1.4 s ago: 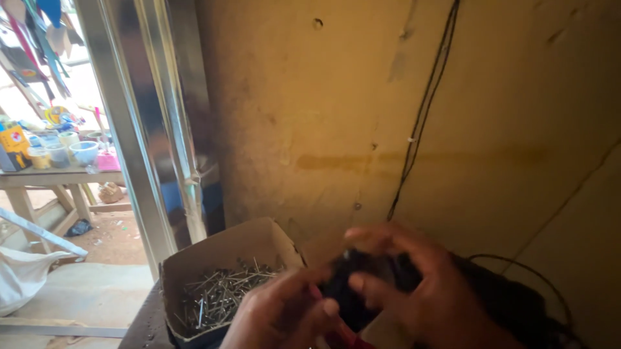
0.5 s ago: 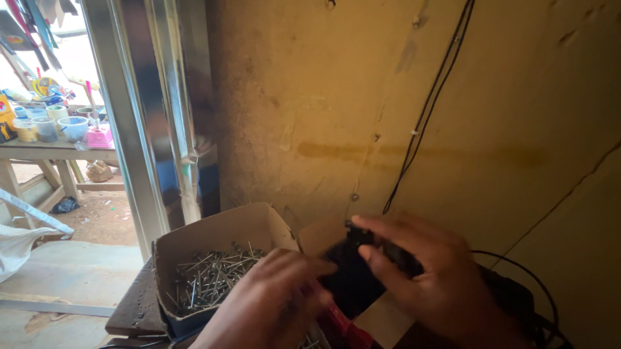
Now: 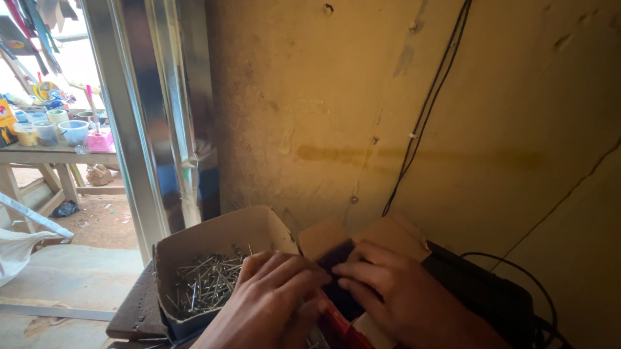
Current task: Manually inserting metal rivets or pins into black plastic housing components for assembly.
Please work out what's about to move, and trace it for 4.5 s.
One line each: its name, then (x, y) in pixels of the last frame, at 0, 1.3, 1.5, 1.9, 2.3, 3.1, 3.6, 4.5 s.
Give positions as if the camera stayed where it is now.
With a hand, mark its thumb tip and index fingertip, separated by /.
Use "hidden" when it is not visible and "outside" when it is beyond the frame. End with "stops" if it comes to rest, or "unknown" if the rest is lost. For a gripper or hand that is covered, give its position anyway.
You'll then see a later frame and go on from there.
black plastic housing: hidden (339, 272) (335, 277) (330, 275) (351, 249) (365, 282) (362, 288) (366, 276)
thin metal pin: hidden hidden hidden hidden (266, 281) (262, 279) (267, 277) (278, 272)
left hand: (322, 308)/(324, 281) (325, 304)/(320, 287) (319, 299)/(314, 282) (309, 284)/(315, 272) (289, 276)/(294, 256) (284, 273)/(287, 255) (290, 276)/(291, 261) (290, 279)/(293, 260)
right hand: (349, 288)/(338, 270) (356, 274)/(340, 262) (356, 282)/(329, 261) (345, 303)/(327, 258) (359, 271)/(348, 230) (352, 300)/(337, 266) (355, 300)/(343, 286) (353, 281)/(344, 258)

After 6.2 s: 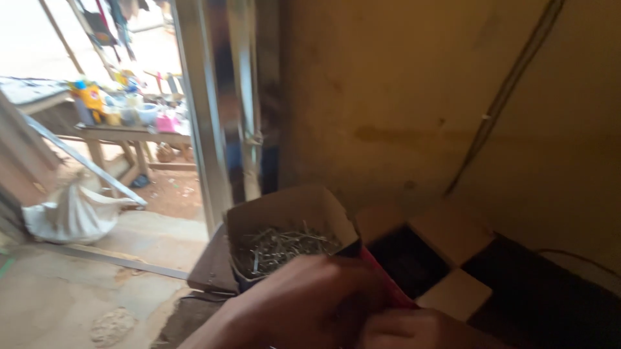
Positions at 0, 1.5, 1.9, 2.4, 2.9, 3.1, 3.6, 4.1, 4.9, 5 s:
thin metal pin: hidden (383, 265) (377, 257) (380, 251) (379, 247) (385, 252) (385, 261) (385, 260) (392, 263) (393, 272)
left hand: (370, 321)/(396, 308) (361, 264)/(373, 263) (351, 245)/(357, 244) (356, 253)/(356, 246) (352, 246)/(352, 238) (352, 248)/(357, 241) (359, 267)/(362, 250) (361, 263)/(364, 249) (373, 276)/(375, 265) (372, 275)/(375, 264)
right hand: outside (405, 275)/(402, 264) (395, 286)/(394, 261) (401, 268)/(396, 247) (409, 268)/(408, 243) (410, 265)/(416, 244) (401, 282)/(401, 250) (403, 285)/(396, 253) (406, 286)/(400, 256) (405, 293)/(400, 254)

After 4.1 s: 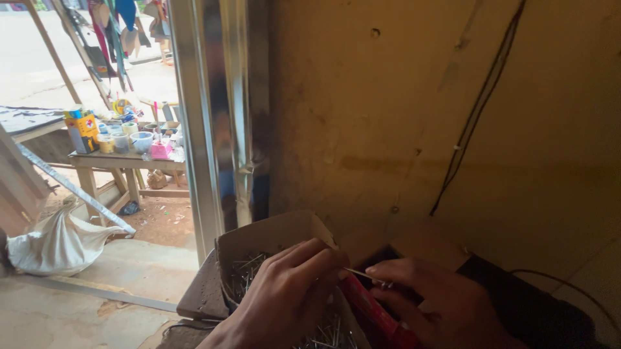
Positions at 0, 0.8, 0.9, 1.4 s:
left hand: (341, 278)/(344, 265) (353, 290)/(354, 280) (352, 289)/(355, 279) (348, 283)/(350, 280)

